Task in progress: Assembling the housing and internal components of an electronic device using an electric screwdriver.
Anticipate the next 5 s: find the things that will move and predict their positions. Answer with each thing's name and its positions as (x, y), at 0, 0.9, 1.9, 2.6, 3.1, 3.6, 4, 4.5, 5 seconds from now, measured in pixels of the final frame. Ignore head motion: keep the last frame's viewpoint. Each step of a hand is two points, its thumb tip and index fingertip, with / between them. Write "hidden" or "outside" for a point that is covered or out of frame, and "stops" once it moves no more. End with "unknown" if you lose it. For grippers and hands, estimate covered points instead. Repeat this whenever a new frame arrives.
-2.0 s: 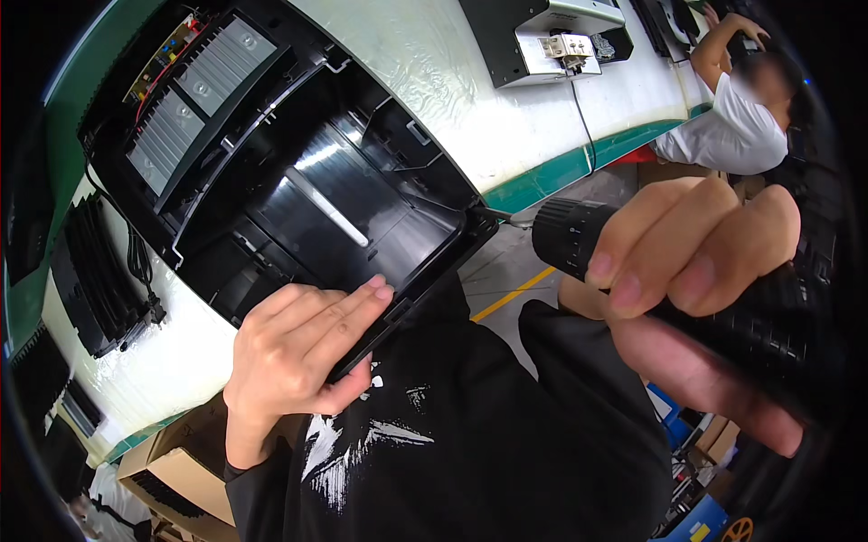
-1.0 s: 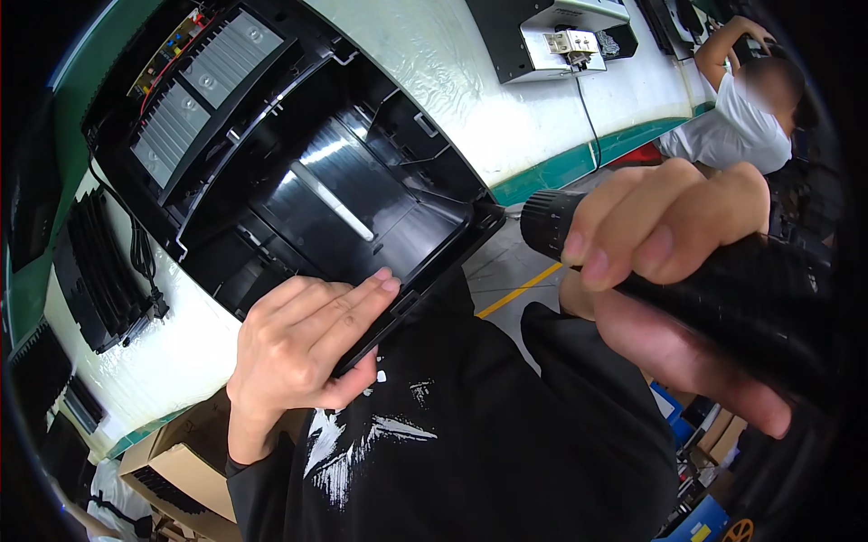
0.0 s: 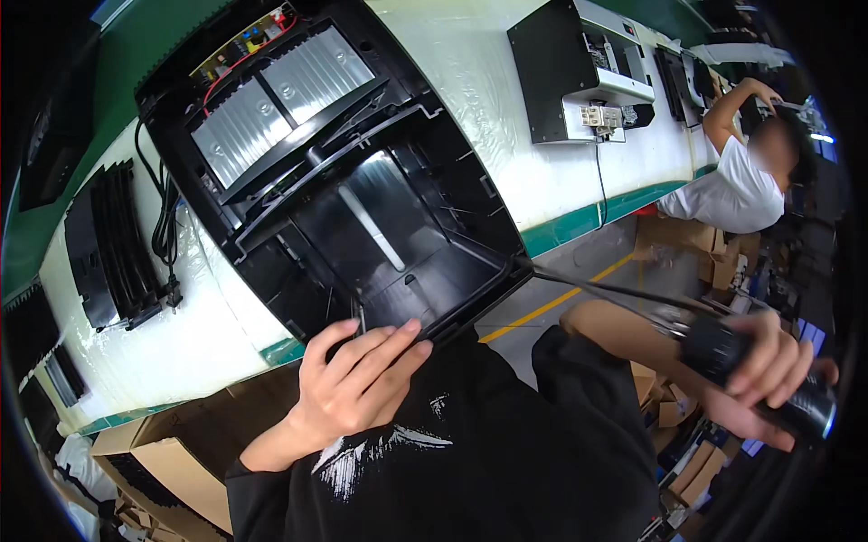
black plastic device housing with power cord: (332, 169) (330, 155) (370, 159) (373, 139) (376, 141) (376, 139) (390, 132) (374, 133) (337, 161)
black electric screwdriver: (749, 373) (749, 125) hidden (546, 524) (404, 532) (372, 513) (372, 497) (652, 459) (665, 205)
left hand: (401, 364)/(416, 342) (393, 341)/(400, 327) (397, 338)/(359, 329) (396, 340)/(357, 330) (400, 341)/(363, 332) (389, 344)/(357, 328) (399, 342)/(368, 328) (399, 346)/(357, 337) (173, 216)/(132, 198)
right hand: (776, 451)/(793, 390) (811, 142)/(755, 98) unknown

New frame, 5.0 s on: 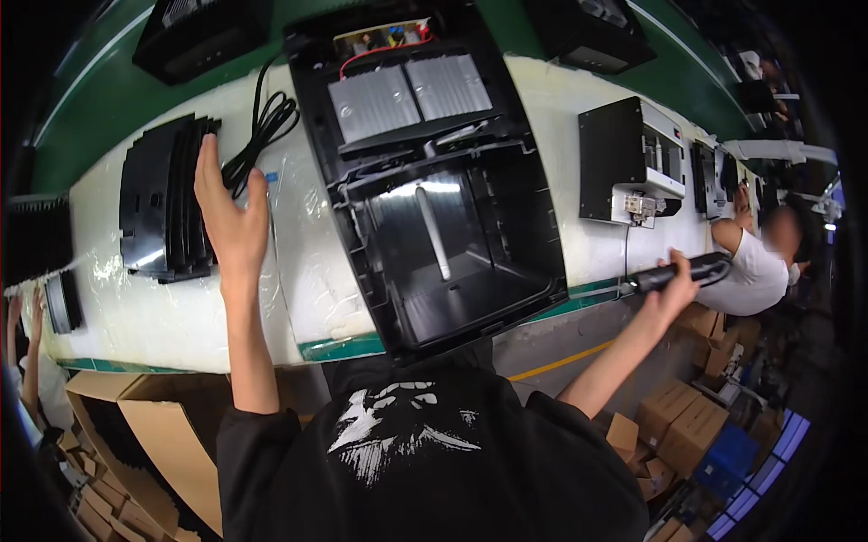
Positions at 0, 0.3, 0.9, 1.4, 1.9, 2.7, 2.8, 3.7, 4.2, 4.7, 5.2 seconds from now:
black plastic device housing with power cord: (431, 176) (431, 176) (428, 161) outside outside outside stops
black electric screwdriver: (675, 274) (628, 254) stops
left hand: (256, 172)/(217, 139) (292, 168)/(259, 139) (370, 225)/(323, 152) outside outside (289, 130)/(311, 95) (290, 130)/(313, 96) (296, 137)/(317, 101) (294, 138)/(315, 102) unknown
right hand: (684, 252)/(687, 256) (636, 240)/(646, 246) (583, 303)/(553, 239) (402, 202)/(370, 59) (351, 249)/(347, 220) (346, 144)/(346, 132) (347, 144)/(346, 133) (363, 136)/(352, 137) (360, 140)/(352, 132) stops

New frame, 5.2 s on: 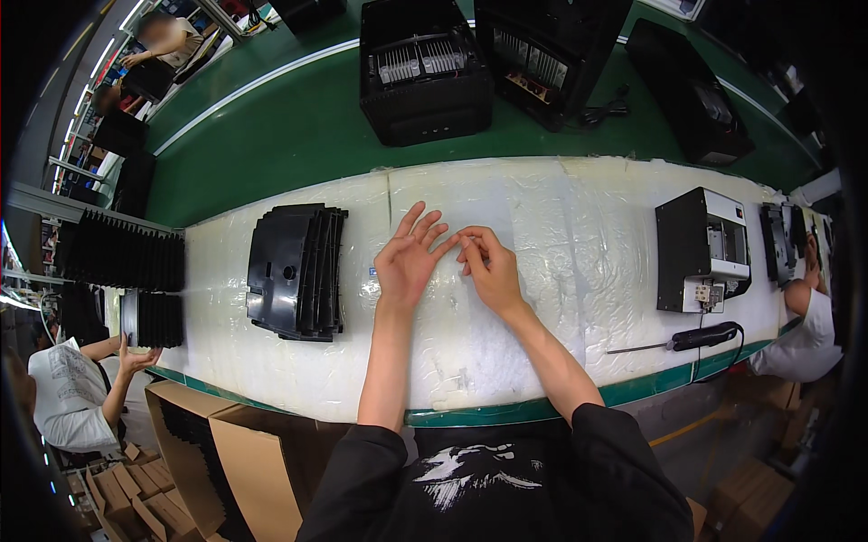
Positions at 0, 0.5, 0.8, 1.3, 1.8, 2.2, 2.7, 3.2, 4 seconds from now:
left hand: (409, 239)/(422, 203) (412, 240)/(424, 205) (411, 239)/(425, 204) (412, 241)/(426, 205) (411, 241)/(425, 204) (396, 234)/(408, 227) (394, 226)/(390, 266) stops
right hand: (466, 241)/(460, 236) (464, 242)/(459, 237) (464, 242)/(457, 239) (469, 240)/(461, 238) (471, 239)/(463, 236) (460, 246)/(458, 246) (459, 247)/(458, 247) (459, 247)/(458, 247) (522, 215)/(529, 255)

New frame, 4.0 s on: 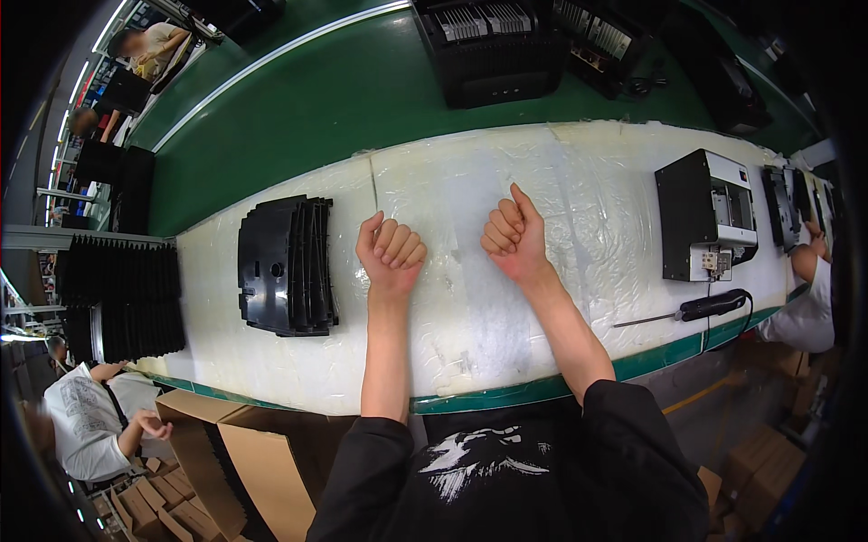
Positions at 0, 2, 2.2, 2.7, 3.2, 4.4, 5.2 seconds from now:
left hand: (380, 213)/(375, 254) (455, 228)/(454, 215) (454, 226)/(454, 212) (436, 216)/(448, 196) (444, 220)/(448, 187) (445, 222)/(449, 189) (446, 220)/(456, 196)
right hand: (513, 186)/(523, 228) (506, 196)/(481, 205) (507, 195)/(481, 205) (504, 199)/(473, 204) (497, 199)/(466, 199) (495, 199)/(459, 190) (496, 199)/(464, 189)

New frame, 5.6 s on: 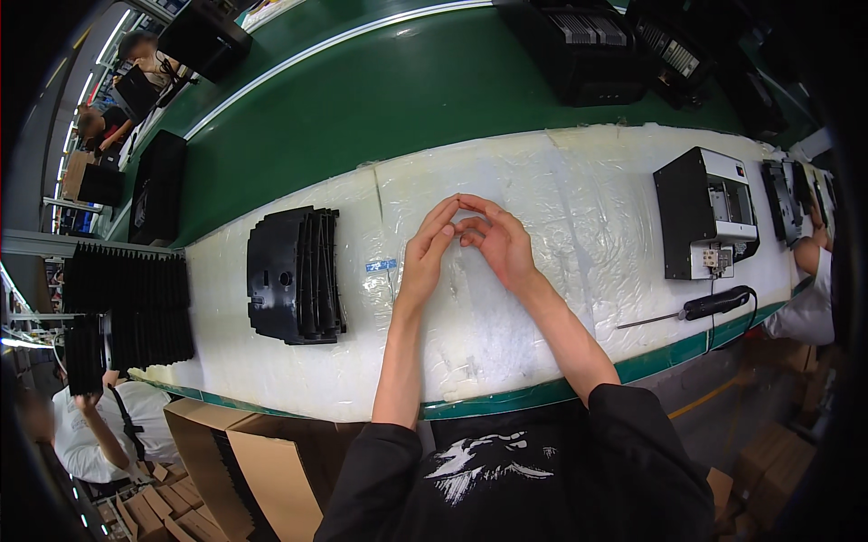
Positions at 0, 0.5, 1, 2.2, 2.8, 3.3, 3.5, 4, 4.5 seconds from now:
right hand: (495, 207)/(463, 196) (488, 204)/(471, 200) (486, 206)/(480, 206) (486, 207)/(481, 209) (483, 208)/(479, 209) (485, 208)/(481, 211) (483, 209)/(479, 211) (477, 216)/(472, 218) (481, 215)/(464, 208)

